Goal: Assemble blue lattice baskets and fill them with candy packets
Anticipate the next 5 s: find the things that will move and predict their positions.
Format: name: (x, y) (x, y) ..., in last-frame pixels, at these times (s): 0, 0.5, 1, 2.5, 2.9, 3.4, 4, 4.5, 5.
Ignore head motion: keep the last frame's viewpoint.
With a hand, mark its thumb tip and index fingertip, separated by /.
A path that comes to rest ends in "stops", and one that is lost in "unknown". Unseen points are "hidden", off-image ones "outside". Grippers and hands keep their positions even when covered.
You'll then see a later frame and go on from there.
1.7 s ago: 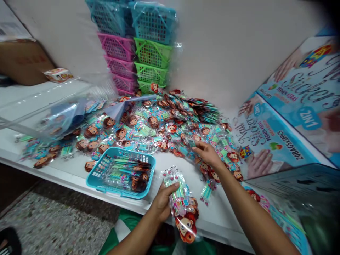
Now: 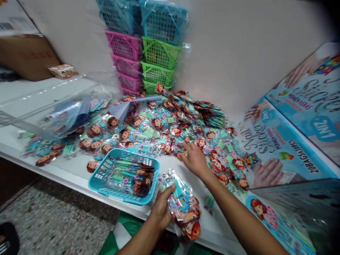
stack of cartoon candy packets: (181, 204) (182, 206) (183, 209) (189, 218) (187, 209) (187, 213) (181, 212) stops
left hand: (177, 185)/(177, 183) (179, 187)/(179, 185) (185, 190)/(185, 186) (184, 197)/(191, 193) (190, 211)/(192, 200) (187, 204)/(189, 196) (181, 194)/(186, 190) (181, 197)/(185, 195) (178, 186)/(189, 191)
right hand: (181, 155)/(179, 152) (210, 146)/(207, 148) (199, 171)/(205, 174) (207, 212)/(193, 198) (146, 143)/(151, 135) (178, 153)/(178, 149) (191, 197)/(184, 196) (177, 134)/(176, 131) (197, 197)/(195, 205)

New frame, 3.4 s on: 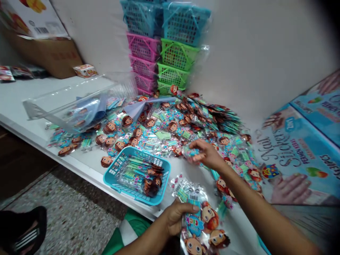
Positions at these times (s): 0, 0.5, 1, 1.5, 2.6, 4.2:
stack of cartoon candy packets: (198, 220) (191, 217) (191, 215) (193, 215) (199, 226) (201, 246)
left hand: (198, 209)/(200, 202) (192, 199)/(197, 195) (192, 202)/(196, 200) (189, 190)/(200, 196) (199, 200)/(205, 200) (202, 218)/(205, 213)
right hand: (191, 156)/(190, 152) (202, 203)/(194, 201) (189, 136)/(188, 133) (209, 205)/(208, 212) (205, 192)/(203, 191) (220, 233)/(204, 224)

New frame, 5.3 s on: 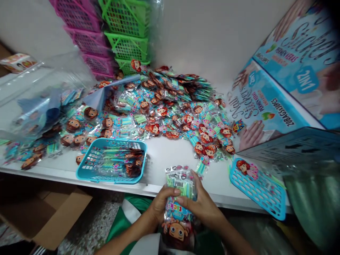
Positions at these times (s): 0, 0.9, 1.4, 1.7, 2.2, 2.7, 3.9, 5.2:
blue lattice basket: (112, 161) (112, 161) (112, 161) (112, 161) (121, 166) (122, 162) (125, 159) (135, 166)
stack of cartoon candy packets: (180, 207) (173, 173) (173, 168) (179, 164) (70, 164) (83, 170) (90, 171) (120, 171)
left hand: (179, 191)/(186, 185) (163, 172)/(158, 155) (170, 166)/(165, 154) (169, 200)/(167, 177) (86, 161)/(89, 152) (80, 166)/(87, 156) (97, 178)/(91, 160) (129, 172)/(134, 155)
right hand: (179, 200)/(191, 171) (183, 180)/(176, 156) (183, 176)/(175, 153) (182, 167)/(177, 144) (108, 163)/(96, 131) (109, 156)/(98, 145) (110, 163)/(114, 149) (139, 174)/(136, 154)

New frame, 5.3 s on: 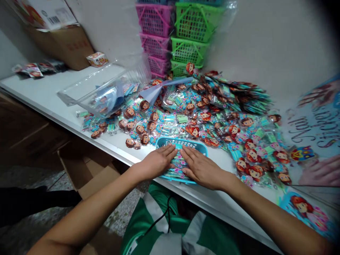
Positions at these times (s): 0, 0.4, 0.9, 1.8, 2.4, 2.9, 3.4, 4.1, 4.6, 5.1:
stack of cartoon candy packets: hidden hidden hidden hidden (195, 123) (223, 170) (201, 184) (208, 192) (214, 190) (212, 188)
left hand: (173, 166)/(178, 152) (176, 165)/(179, 154) (181, 179)/(179, 150) (180, 190)/(193, 155) (155, 168)/(175, 153) (228, 190)/(203, 150) (207, 171)/(205, 174) (209, 172)/(206, 173) (210, 168)/(210, 170) (211, 170)/(210, 166)
right hand: (183, 171)/(181, 152) (183, 168)/(179, 151) (182, 168)/(178, 150) (187, 123)/(189, 120) (195, 122)/(197, 125) (237, 151)/(231, 155) (212, 136)/(210, 134) (190, 143)/(191, 139) (215, 170)/(219, 174) (204, 142)/(202, 137)

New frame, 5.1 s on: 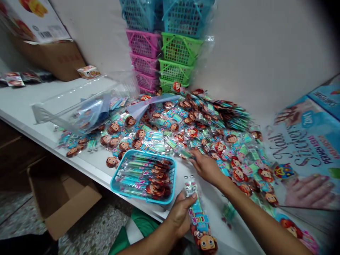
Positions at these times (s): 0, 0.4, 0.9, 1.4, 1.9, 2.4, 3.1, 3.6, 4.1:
left hand: (197, 194)/(196, 188) (200, 195)/(196, 185) (200, 190)/(199, 184) (199, 194)/(197, 185) (201, 205)/(200, 197) unknown
right hand: (190, 161)/(189, 154) (191, 160)/(191, 156) (207, 189)/(200, 188) (203, 191)/(202, 199) (185, 151)/(181, 149) (213, 224)/(200, 216) (185, 154)/(179, 150) (209, 217)/(198, 210) (187, 150)/(184, 148)

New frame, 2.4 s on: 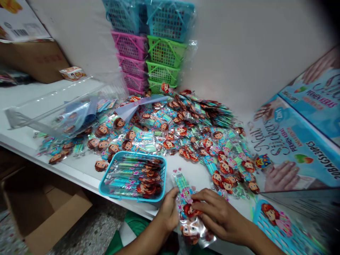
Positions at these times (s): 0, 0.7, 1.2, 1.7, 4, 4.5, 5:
stack of cartoon candy packets: (189, 209) (186, 211) (188, 212) hidden (189, 213) (194, 205) outside
right hand: (202, 215)/(190, 209) (176, 152)/(170, 148) (198, 209)/(188, 204) (177, 148)/(175, 147) (174, 159)/(174, 149) (198, 193)/(199, 193) (212, 191)/(191, 192)

